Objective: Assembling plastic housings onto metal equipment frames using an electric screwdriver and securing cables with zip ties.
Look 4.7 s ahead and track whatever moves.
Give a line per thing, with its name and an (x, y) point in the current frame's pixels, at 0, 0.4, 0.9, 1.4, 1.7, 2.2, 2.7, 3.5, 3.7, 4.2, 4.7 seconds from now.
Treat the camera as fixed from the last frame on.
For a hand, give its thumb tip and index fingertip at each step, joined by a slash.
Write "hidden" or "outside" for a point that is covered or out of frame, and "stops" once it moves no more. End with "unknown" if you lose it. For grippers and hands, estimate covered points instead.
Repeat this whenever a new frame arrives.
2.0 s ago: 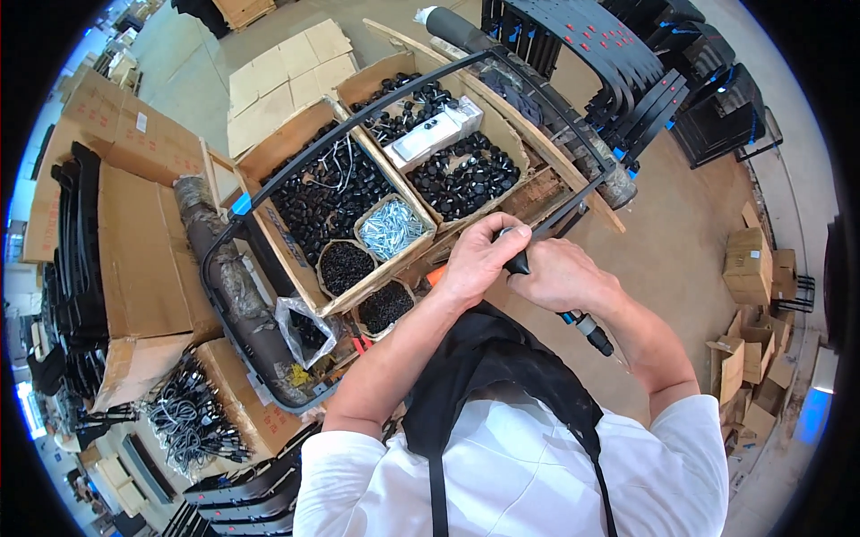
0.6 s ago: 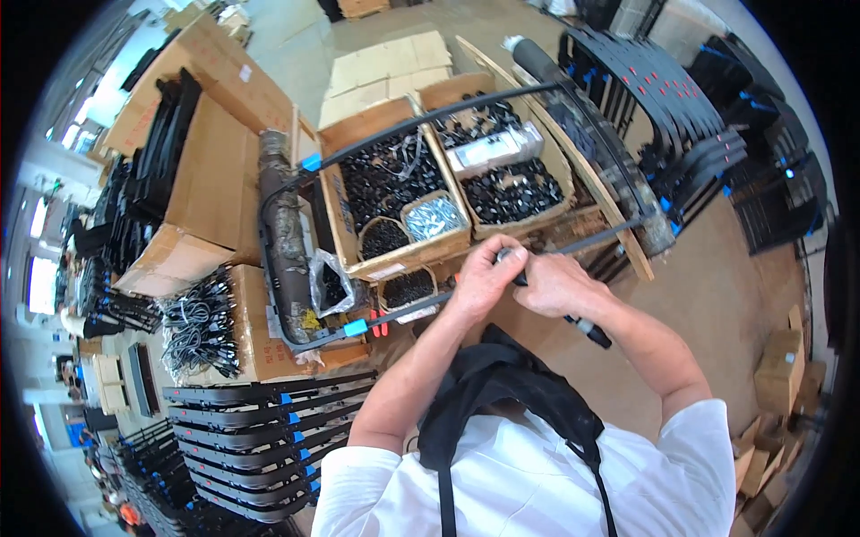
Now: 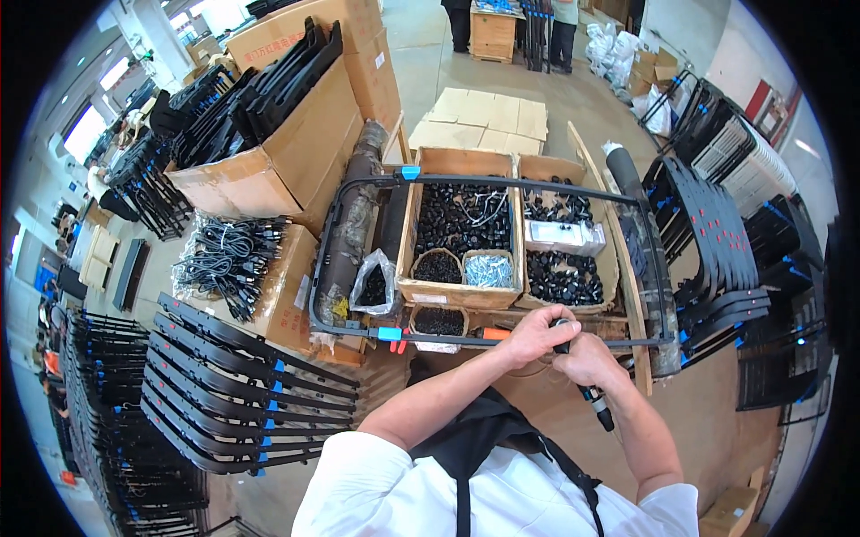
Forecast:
black pneumatic screwdriver: (560, 338) (565, 310) (422, 272) (408, 242) (409, 241) (410, 238) (409, 235) (406, 240) (405, 240) (418, 241) (419, 239)
left hand: (578, 327)/(576, 330) (577, 294)/(567, 294) (425, 245)/(429, 263) (406, 219)/(406, 236) (408, 219)/(407, 237) (409, 216)/(401, 230) (410, 212)/(401, 225) (412, 220)/(395, 231) (410, 223)/(394, 233) (422, 224)/(404, 233) (422, 223)/(405, 231)
right hand: (559, 364)/(563, 353) (551, 338)/(560, 320) (432, 296)/(435, 258) (411, 253)/(418, 230) (412, 255)/(419, 229) (410, 252)/(419, 222) (412, 250)/(416, 225) (408, 258)/(412, 236) (408, 257)/(412, 235) (425, 256)/(430, 235) (428, 255)/(432, 234)

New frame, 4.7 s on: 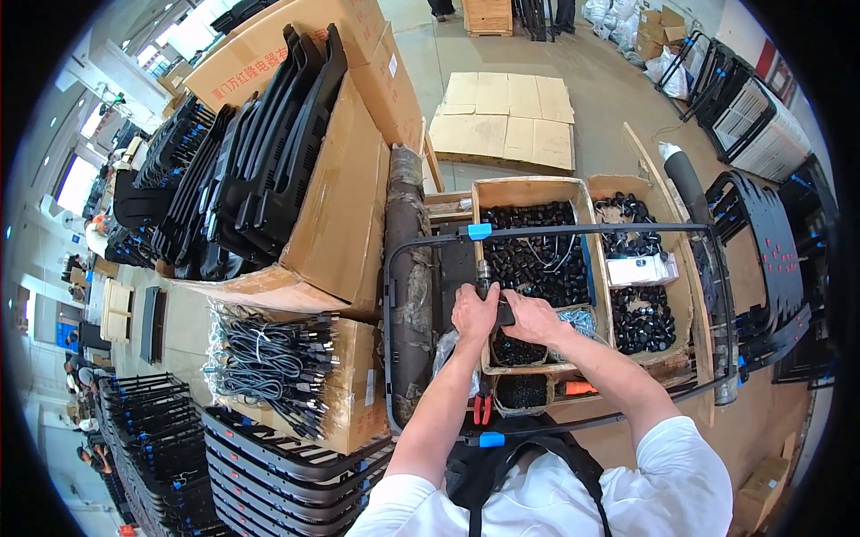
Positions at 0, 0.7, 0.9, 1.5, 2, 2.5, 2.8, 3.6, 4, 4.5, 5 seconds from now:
black pneumatic screwdriver: (494, 306) (495, 300) (495, 298) (494, 300) (496, 304) (500, 330) (515, 374) (489, 491) (478, 479) (477, 474) (478, 469)
left hand: (496, 286)/(474, 293) (496, 278)/(472, 284) (496, 276)/(471, 282) (497, 277)/(471, 281) (499, 282)/(474, 285) (505, 305)/(480, 309) (523, 345)/(509, 350) (488, 475)/(488, 475) (479, 460)/(476, 461) (478, 455)/(472, 456) (479, 449)/(471, 450)
right hand: (508, 326)/(509, 299) (506, 321)/(508, 289) (506, 320)/(508, 285) (503, 322)/(501, 297) (504, 328)/(501, 300) (510, 352)/(511, 318) (524, 400)/(531, 364) (501, 507)/(501, 480) (490, 497)/(492, 469) (487, 493)/(492, 466) (488, 488)/(494, 461)

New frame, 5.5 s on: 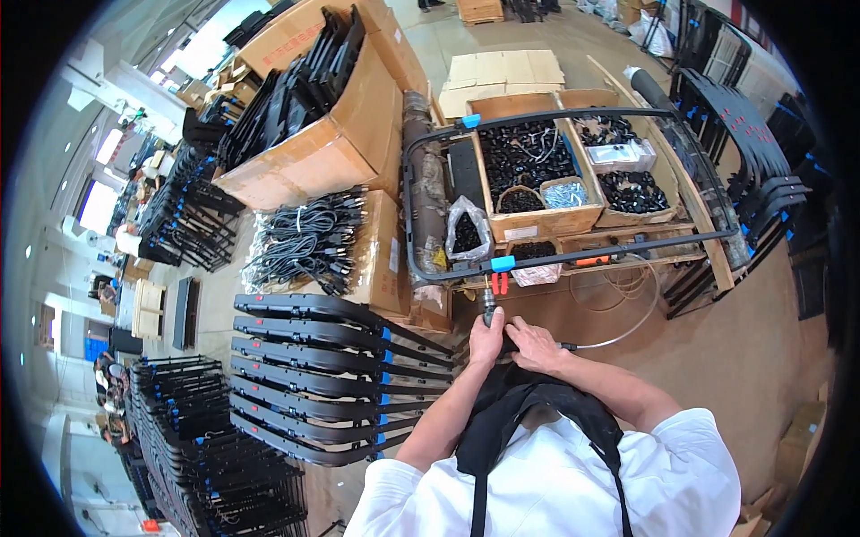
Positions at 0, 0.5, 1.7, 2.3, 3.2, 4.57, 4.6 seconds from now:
black pneumatic screwdriver: (500, 337) (503, 345) (516, 337) (513, 329) (517, 350) (665, 261) (665, 261)
left hand: (498, 308)/(494, 320) (501, 319)/(498, 330) (516, 309)/(511, 322) (513, 302)/(505, 313) (515, 326)/(517, 338) (611, 218)/(603, 211) (610, 216)/(602, 210)
right hand: (512, 356)/(512, 336) (516, 365)/(516, 342) (530, 356)/(531, 320) (528, 349)/(526, 326) (531, 369)/(529, 342) (671, 273)/(674, 261) (672, 277)/(673, 266)

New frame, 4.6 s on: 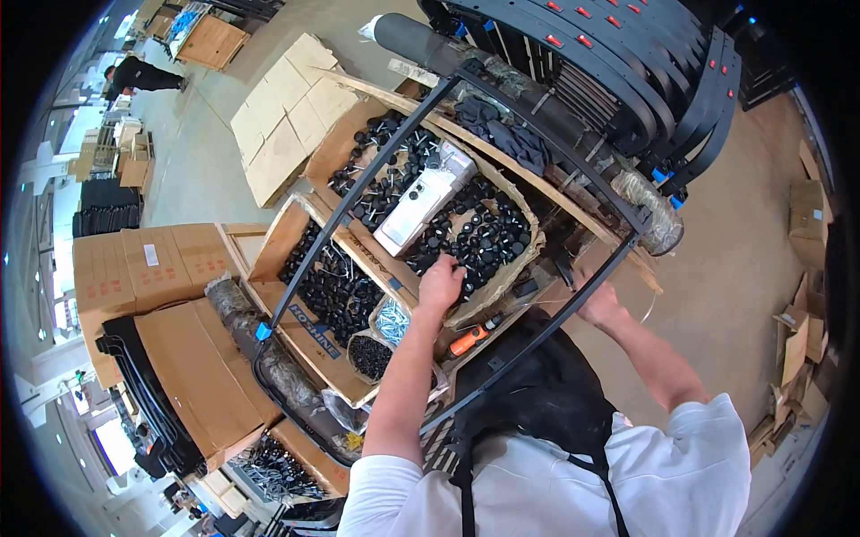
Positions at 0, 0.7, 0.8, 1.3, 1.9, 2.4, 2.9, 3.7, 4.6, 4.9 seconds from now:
black threaded knob: (456, 267) (418, 193) (419, 151) (441, 72) (452, 75) (446, 73) (442, 71) (448, 72) stops
black threaded knob: hidden hidden (453, 278) (550, 265) (547, 258) (567, 254) (649, 235) (645, 245) stops
left hand: (464, 270)/(452, 264) (422, 194)/(421, 187) (421, 157)/(415, 145) (440, 74)/(433, 69) (444, 80)/(447, 65) (444, 80)/(444, 67) (433, 72)/(439, 62) (447, 71)/(448, 63) stops
right hand: (576, 295)/(574, 273) (457, 281)/(456, 277) (461, 285)/(458, 280) (558, 274)/(553, 258) (552, 269)/(549, 251) (567, 265)/(566, 244) (649, 247)/(651, 226) (640, 248)/(647, 230) (644, 256)/(664, 255) (658, 274)/(667, 267)

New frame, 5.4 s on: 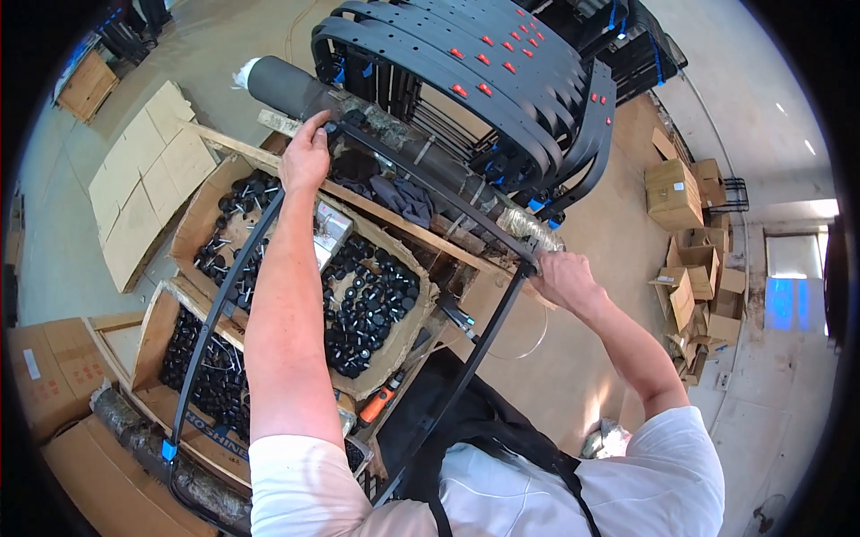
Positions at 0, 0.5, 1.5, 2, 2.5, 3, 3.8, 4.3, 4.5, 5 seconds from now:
black threaded knob: hidden hidden hidden hidden hidden hidden (329, 387) (370, 462) (358, 454) (366, 452)
black threaded knob: hidden hidden hidden hidden hidden hidden hidden hidden (278, 247) (204, 305)
left hand: (324, 129)/(327, 115) (349, 126)/(313, 100) (347, 121)/(324, 127) (353, 172)/(338, 167) (279, 242)/(268, 235) (266, 233)/(255, 233) (337, 396)/(325, 378) (372, 466)/(364, 453) (364, 458)/(356, 442) (372, 458)/(366, 442)
right hand: (544, 284)/(552, 271) (532, 275)/(549, 271) (525, 277)/(540, 271) (527, 276)/(540, 268) (533, 274)/(547, 265) (531, 271)/(546, 259) (338, 291)/(333, 276) (276, 236)/(280, 231) (281, 251)/(279, 237) (216, 309)/(197, 301)

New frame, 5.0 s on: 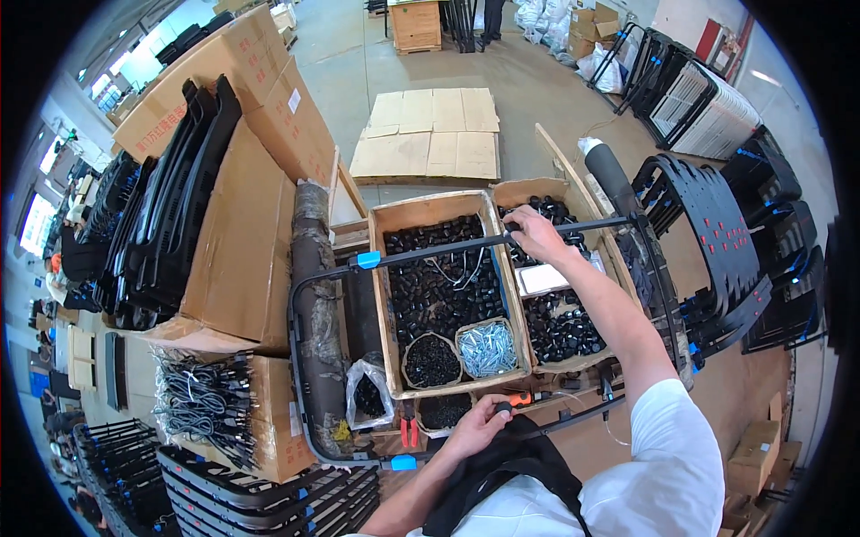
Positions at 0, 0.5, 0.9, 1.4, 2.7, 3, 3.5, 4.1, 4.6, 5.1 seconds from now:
black threaded knob: (503, 408) (487, 430) (499, 438) (534, 432) (541, 423) stops
black threaded knob: (512, 227) (498, 226) (494, 220) (491, 213) (497, 219) (493, 217) (502, 223) stops
left hand: (506, 414)/(508, 402) (493, 434)/(490, 421) (503, 443)/(499, 429) (537, 442)/(535, 424) (543, 431)/(548, 422) (551, 432)/(553, 424) (545, 433)/(548, 417) (550, 428)/(550, 403) (546, 429)/(553, 417) (545, 425)/(542, 418)
right hand: (518, 236)/(509, 221) (499, 232)/(498, 222) (492, 223)/(502, 217) (488, 216)/(495, 205) (495, 228)/(505, 218) (491, 225)/(500, 217) (503, 236)/(508, 223) (512, 234)/(508, 224) stops

